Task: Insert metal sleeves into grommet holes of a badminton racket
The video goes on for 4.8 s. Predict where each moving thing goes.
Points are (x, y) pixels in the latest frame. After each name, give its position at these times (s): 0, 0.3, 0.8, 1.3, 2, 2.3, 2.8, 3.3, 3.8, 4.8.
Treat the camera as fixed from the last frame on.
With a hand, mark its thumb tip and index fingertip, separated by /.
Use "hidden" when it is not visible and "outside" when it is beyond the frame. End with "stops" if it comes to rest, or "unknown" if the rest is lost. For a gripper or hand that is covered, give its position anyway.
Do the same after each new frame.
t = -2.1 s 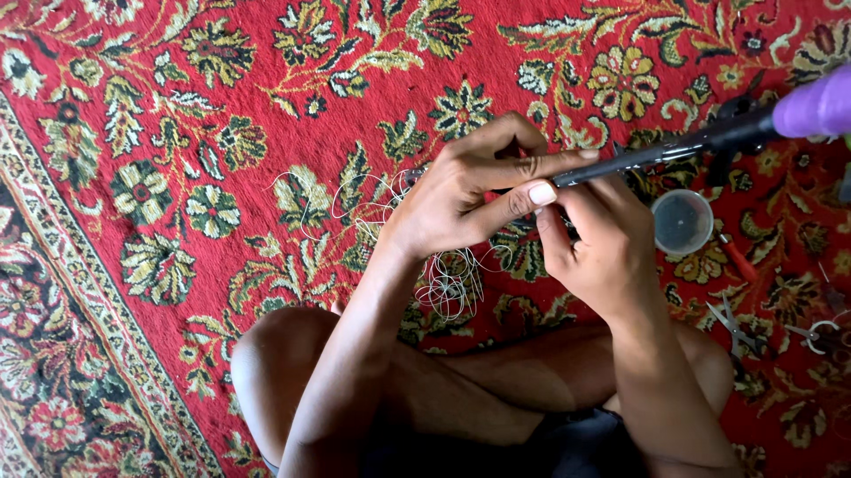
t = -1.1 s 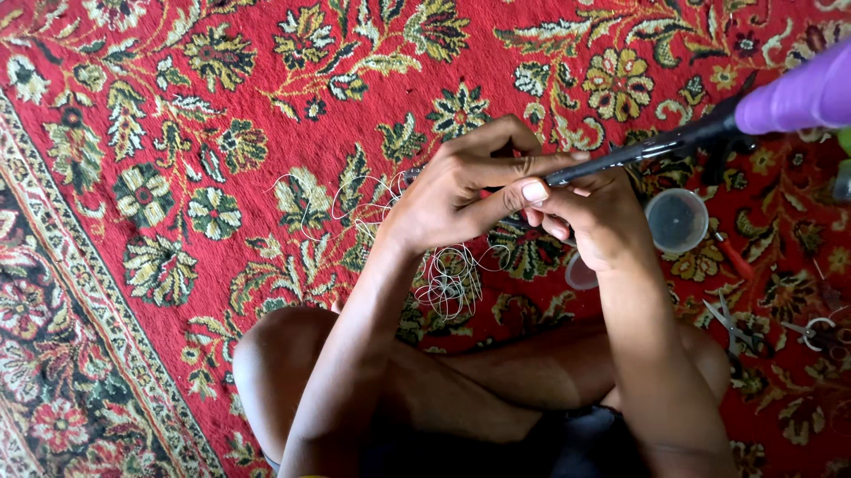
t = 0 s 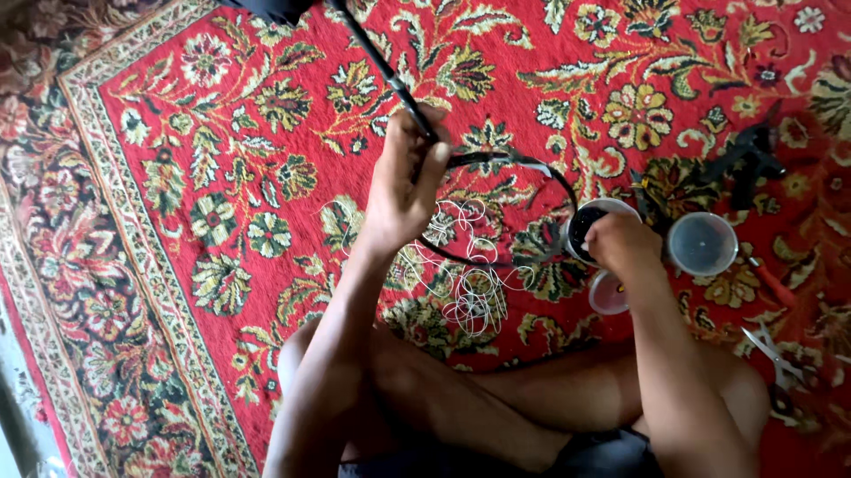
black badminton racket with purple grip: (436, 143) (452, 174) (473, 177) (523, 188) (543, 202) (546, 206) (558, 210) (555, 211) (570, 214) (667, 177)
loose white racket string: (379, 236) (379, 236) (379, 236) (379, 236) (379, 236) (379, 236) (379, 236) (379, 236) (379, 236) (319, 249)
left hand: (445, 147)/(444, 116) (455, 176)/(454, 149) (478, 188)/(487, 157) (523, 199)/(532, 155) (543, 215)/(559, 174) (545, 219)/(562, 178) (556, 224)/(574, 182) (549, 223)/(567, 182) (536, 215)/(541, 166) (340, 230)/(305, 173)
right hand: (593, 244)/(587, 243) (601, 232)/(592, 228) (632, 199)/(636, 226) (611, 211)/(603, 205) (562, 231)/(554, 230) (557, 235)/(552, 238) (564, 235)/(559, 229) (564, 227)/(549, 255) (585, 225)/(586, 253) (678, 191)/(657, 213)

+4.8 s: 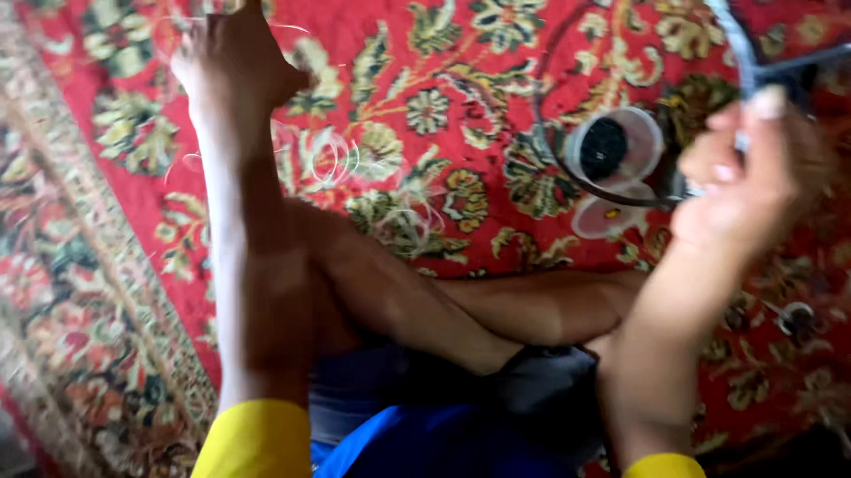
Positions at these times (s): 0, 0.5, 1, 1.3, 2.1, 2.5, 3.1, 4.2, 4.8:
black badminton racket with purple grip: (758, 77) (589, 86) outside (515, 27) (590, 89) (591, 90) (586, 88) (578, 82) (563, 65)
loose white racket string: (273, 100) (234, 65) stops
left hand: (302, 80)/outside (603, 105)/(579, 83) outside (535, 37)/(512, 37) (596, 144)/(627, 33) (601, 141)/(632, 34) (602, 136)/(632, 32) (593, 137)/(608, 57) (586, 127)/(612, 41)
right hand: (766, 99)/(719, 125) (586, 135)/(572, 177) (509, 200)/(518, 204) (519, 197)/(510, 215) (639, 115)/(641, 114) (640, 106)/(636, 105) (636, 110)/(630, 105) (641, 106)/(639, 95) (600, 141)/(603, 142)

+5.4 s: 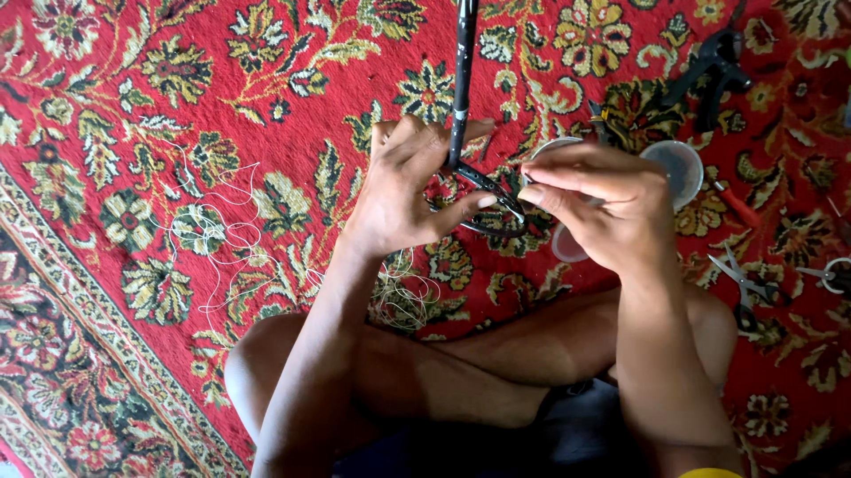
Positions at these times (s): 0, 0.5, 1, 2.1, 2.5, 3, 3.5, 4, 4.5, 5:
black badminton racket with purple grip: (455, 162) (457, 164) (461, 163) (462, 168) (433, 157) (427, 154) (436, 152) (448, 157) stops
tiny dark grommet sleeve: (527, 179) (506, 185) (501, 190) hidden hidden hidden hidden hidden hidden hidden
left hand: (497, 202)/(487, 128) (496, 202)/(487, 122) (499, 201)/(487, 123) (494, 207)/(490, 143) (470, 200)/(449, 161) (469, 195)/(446, 156) (478, 195)/(455, 156) (485, 200)/(465, 161) (481, 201)/(461, 162) (478, 201)/(458, 161)
right hand: (525, 193)/(530, 172) (520, 189)/(511, 178) (516, 187)/(507, 181) (506, 197)/(501, 198) (539, 189)/(549, 176) (559, 178)/(555, 183) (522, 189)/(520, 156) (507, 194)/(508, 171) (512, 199)/(504, 181) (507, 197)/(497, 182)

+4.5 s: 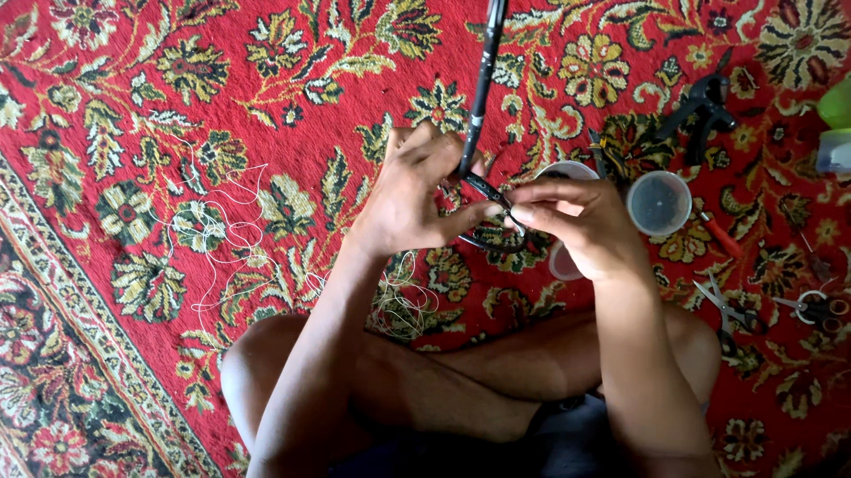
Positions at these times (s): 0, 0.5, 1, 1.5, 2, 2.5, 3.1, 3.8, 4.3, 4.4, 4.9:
black badminton racket with purple grip: (465, 173) (464, 171) (467, 171) (460, 172) (423, 161) (429, 162) (429, 167) (435, 168) (450, 173) (451, 173) (458, 177)
tiny dark grommet sleeve: hidden hidden hidden hidden hidden hidden (497, 208) (481, 232) (489, 232) hidden hidden
left hand: (498, 214)/(482, 175) (495, 213)/(479, 175) (498, 217)/(482, 177) (493, 215)/(477, 178) (467, 201)/(443, 173) (468, 197)/(444, 174) (470, 209)/(448, 180) (472, 208)/(455, 179) (484, 217)/(471, 186) (484, 216)/(471, 185) (492, 219)/(477, 188)
right hand: (524, 215)/(517, 197) (520, 212)/(510, 198) (518, 215)/(512, 199) (563, 175)/(567, 162) (543, 200)/(539, 201) (579, 186)/(571, 189) (516, 223)/(499, 218) (492, 236)/(484, 228) (500, 251)/(495, 239) stops

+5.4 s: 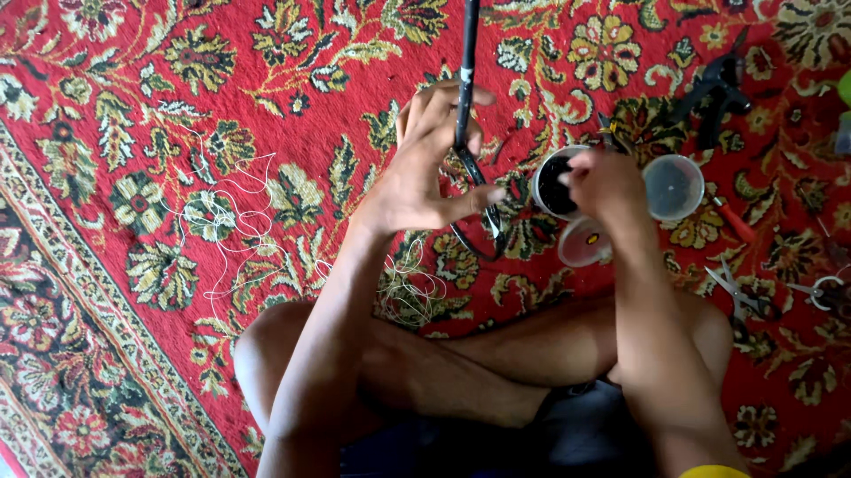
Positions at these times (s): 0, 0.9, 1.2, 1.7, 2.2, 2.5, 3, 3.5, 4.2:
black badminton racket with purple grip: (460, 146) (465, 144) (458, 142) (458, 140) (459, 136) (466, 135) (494, 99) (548, 84) (492, 71)
left hand: (499, 195)/(475, 157) (505, 194)/(478, 156) (502, 188)/(471, 153) (501, 186)/(493, 109) (503, 183)/(493, 112) (507, 182)/(499, 108) (500, 192)/(507, 198) (506, 200)/(509, 246) (511, 197)/(504, 242)
right hand: (561, 177)/(568, 169) (558, 183)/(545, 178) (530, 208)/(523, 200) (505, 221)/(504, 213) (503, 222)/(503, 201) (501, 216)/(506, 215) (518, 188)/(518, 177) (566, 186)/(570, 176) (571, 171)/(571, 167)

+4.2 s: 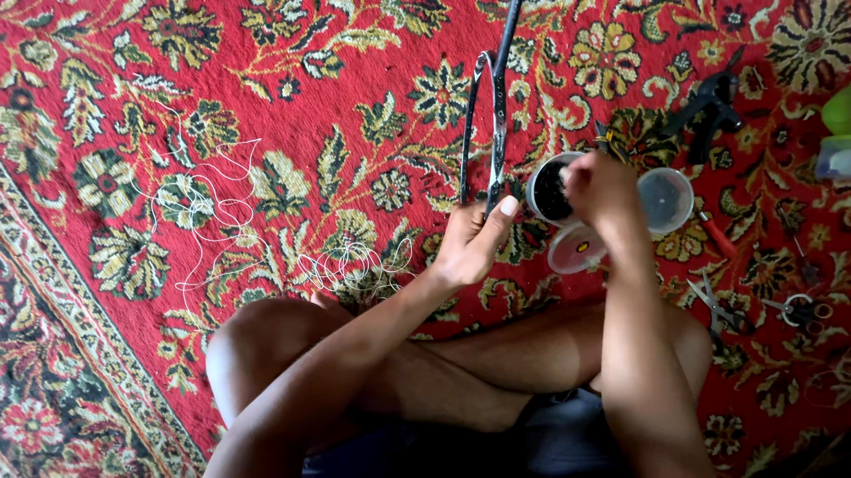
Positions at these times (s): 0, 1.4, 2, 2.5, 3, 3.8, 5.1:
black badminton racket with purple grip: (499, 73) (511, 88) (519, 92) (519, 90) (512, 92) (518, 91) (507, 80)
left hand: (509, 205)/(499, 250) (519, 209)/(495, 250) (527, 217)/(501, 256) (524, 215)/(500, 253) (530, 217)/(501, 260) (528, 223)/(505, 267) (528, 217)/(503, 249)
right hand: (566, 180)/(566, 176) (540, 193)/(550, 166) (528, 205)/(561, 168) (525, 201)/(538, 181) (517, 202)/(523, 193) (551, 191)/(553, 187) (533, 202)/(532, 193)

